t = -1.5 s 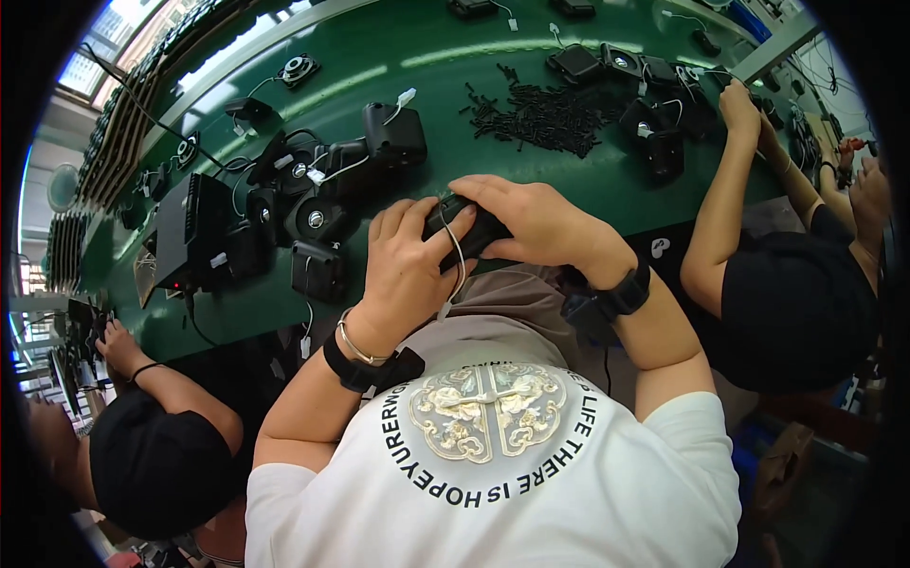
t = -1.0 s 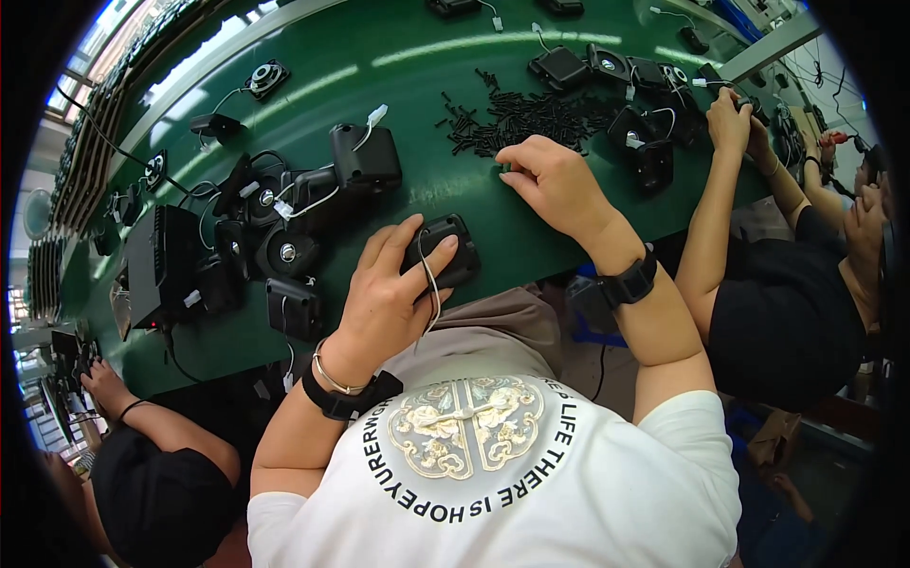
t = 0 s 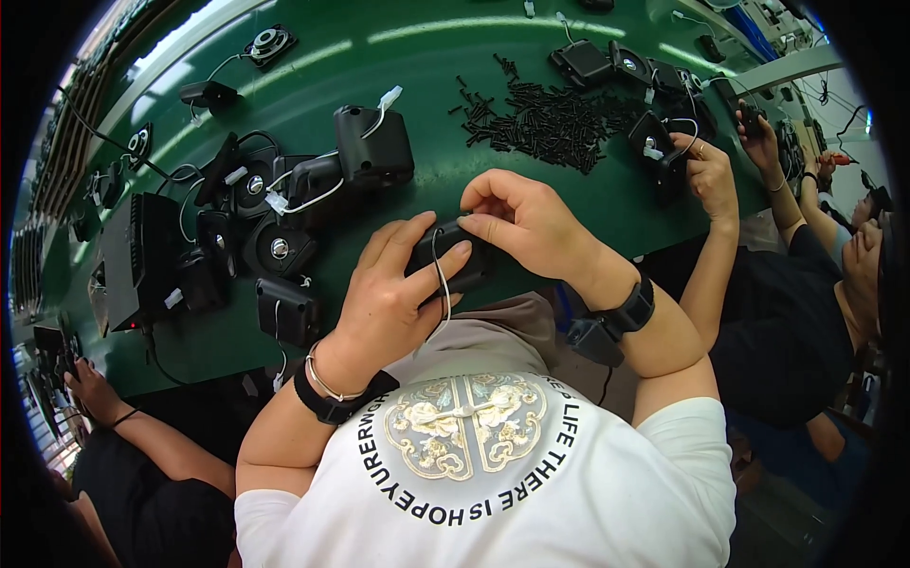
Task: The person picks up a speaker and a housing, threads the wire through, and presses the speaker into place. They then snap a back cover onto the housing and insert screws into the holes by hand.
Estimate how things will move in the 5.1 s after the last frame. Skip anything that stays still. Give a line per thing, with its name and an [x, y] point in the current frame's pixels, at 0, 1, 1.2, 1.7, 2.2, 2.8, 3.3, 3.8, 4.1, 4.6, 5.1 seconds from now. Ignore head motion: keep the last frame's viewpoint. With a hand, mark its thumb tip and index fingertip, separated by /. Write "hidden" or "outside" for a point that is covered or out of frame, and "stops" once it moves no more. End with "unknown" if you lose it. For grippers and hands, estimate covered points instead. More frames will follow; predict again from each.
left hand: [445, 299]/[469, 253] [444, 292]/[468, 246] [445, 291]/[470, 244] [444, 290]/[471, 243] [448, 291]/[473, 247] [448, 285]/[474, 248] [450, 290]/[477, 248] [446, 289]/[472, 247] [446, 285]/[469, 244] [445, 286]/[469, 243] [450, 279]/[470, 240]
right hand: [471, 216]/[470, 213] [498, 266]/[508, 261] [491, 266]/[504, 260] [486, 270]/[502, 260] [519, 167]/[525, 161] [433, 231]/[446, 228] [507, 139]/[512, 137] [501, 148]/[499, 137] [502, 138]/[504, 132] [493, 231]/[493, 226] [463, 287]/[460, 285]

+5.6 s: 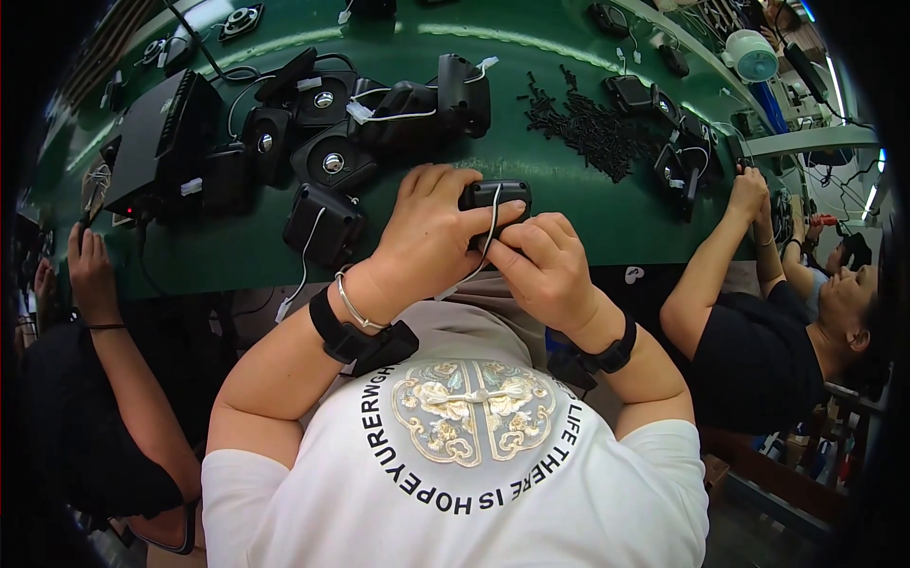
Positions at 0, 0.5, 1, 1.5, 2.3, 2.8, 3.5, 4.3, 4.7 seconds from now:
black speaker housing with white wire: [493, 213] [561, 236] outside [601, 2] [608, 17] stops
black speaker housing with white wire: [370, 7] [370, 7] [370, 7] [370, 7] [370, 7] outside [507, 291] [568, 213] [572, 207]
speaker in black square panel: outside outside outside outside outside outside [534, 236] [560, 230] hidden
left hand: [483, 243]/[516, 209] [487, 254]/[521, 209] [549, 15]/outside [542, 26]/[559, 10] outside [388, 6]/[403, 0] [448, 301]/[479, 272] [496, 175]/[518, 159] [517, 163]/[525, 164]
right hand: [502, 257]/[493, 248] [586, 170]/[583, 160] [576, 184]/[579, 174] [571, 191]/[574, 178] [540, 24]/outside [472, 22]/outside [513, 264]/[508, 191] [505, 232]/[537, 129] [516, 217]/[526, 113]

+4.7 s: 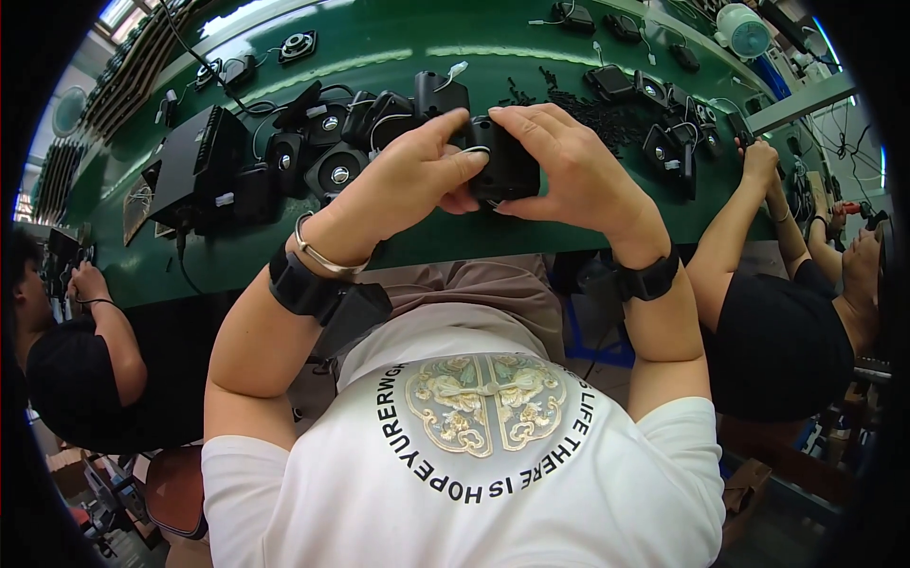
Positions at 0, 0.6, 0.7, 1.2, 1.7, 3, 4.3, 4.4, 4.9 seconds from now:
black speaker housing with white wire: [500, 159] [511, 181] [513, 183] [524, 189] [517, 196] [485, 206] stops
left hand: [486, 150]/[501, 154] [431, 112]/[455, 125] [439, 123]/[466, 125] [511, 229]/[496, 131] [496, 227]/[497, 136] [476, 241]/[499, 189] [482, 242]/[503, 190] stops
right hand: [506, 206]/[493, 109] [519, 219]/[496, 147] [517, 222]/[496, 147] [530, 227]/[512, 151] [533, 228]/[502, 160] [539, 141]/[532, 132] [505, 171]/[507, 173] [509, 169]/[511, 169] [530, 134]/[521, 119]

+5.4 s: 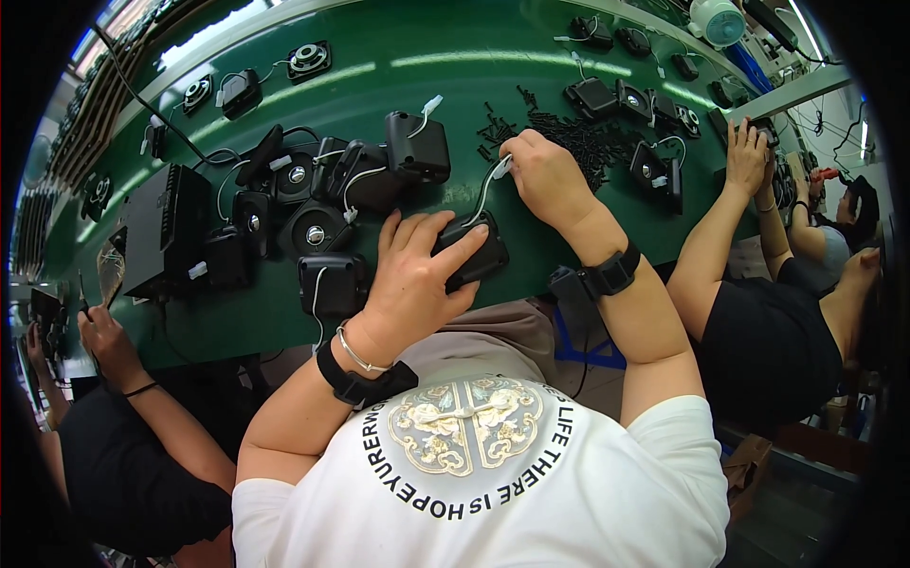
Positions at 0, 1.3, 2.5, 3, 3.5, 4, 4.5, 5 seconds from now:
right hand: [512, 162]/[506, 154] [510, 214]/[502, 201] [511, 263]/[510, 257] [510, 266]/[504, 257] [543, 172]/[546, 165] [502, 278]/[500, 275] [482, 281]/[477, 274] [472, 276]/[468, 269]

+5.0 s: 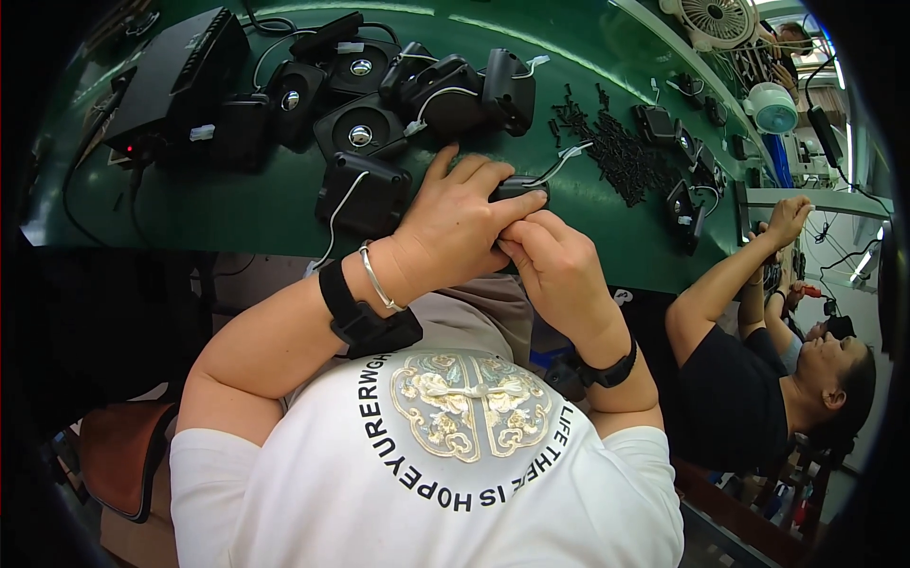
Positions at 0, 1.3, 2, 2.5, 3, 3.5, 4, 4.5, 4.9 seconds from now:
black speaker housing with white wire: [512, 207] [521, 212] [513, 214] [512, 214] [533, 216] [759, 50] [636, 37] [641, 43] [641, 43]
left hand: [504, 242]/[538, 202] [492, 243]/[532, 202] [492, 243]/[519, 205] [492, 250]/[516, 211] [497, 236]/[535, 194] [639, 19]/outside [585, 45]/[599, 26] [608, 18]/[620, 11] outside
right hand: [508, 242]/[508, 233] [598, 176]/[598, 163] [519, 186]/[526, 179] [509, 190]/[509, 183] [626, 188]/[626, 178] [611, 207]/[615, 198] [597, 214]/[605, 204] [602, 213]/[607, 203] [474, 226]/[476, 179]

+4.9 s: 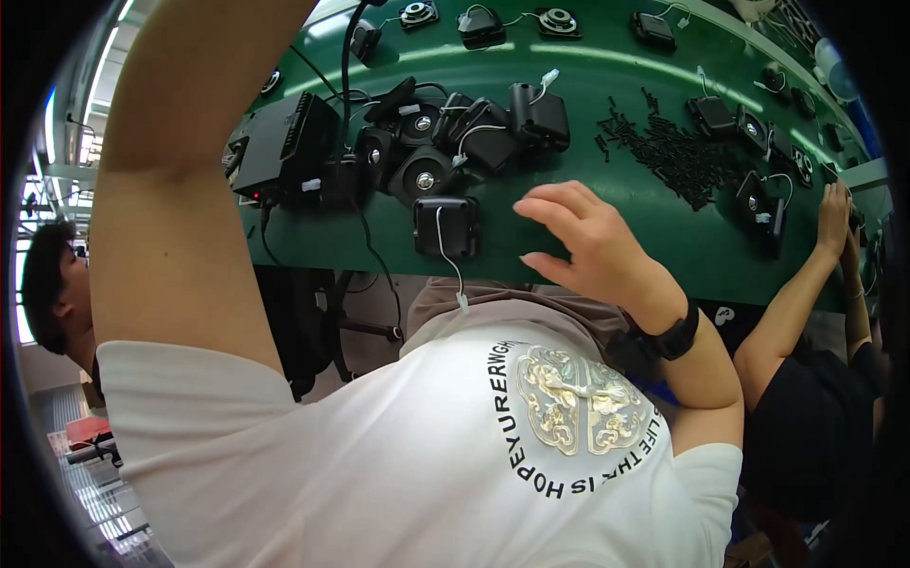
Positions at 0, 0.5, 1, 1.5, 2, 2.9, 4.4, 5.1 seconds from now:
black speaker housing with white wire: [446, 227] [454, 232] [422, 239] [413, 241] [540, 211] [581, 221] [575, 231] [561, 246]
speaker in black square panel: [425, 180] [425, 180] [417, 193] [455, 222] [576, 225] hidden hidden hidden
left hand: outside [426, 263]/[467, 208] [416, 246]/[399, 199] [408, 218]/[418, 204] [512, 191]/[527, 186] [546, 193]/[557, 177] [548, 256]/[574, 167] [557, 274]/[578, 227]
right hand: [539, 248]/[526, 206] [479, 254]/[459, 193] [465, 200]/[431, 193] [464, 221]/[462, 206] [578, 189]/[579, 184] [572, 253]/[575, 183] [580, 263]/[578, 196] [583, 249]/[592, 191]

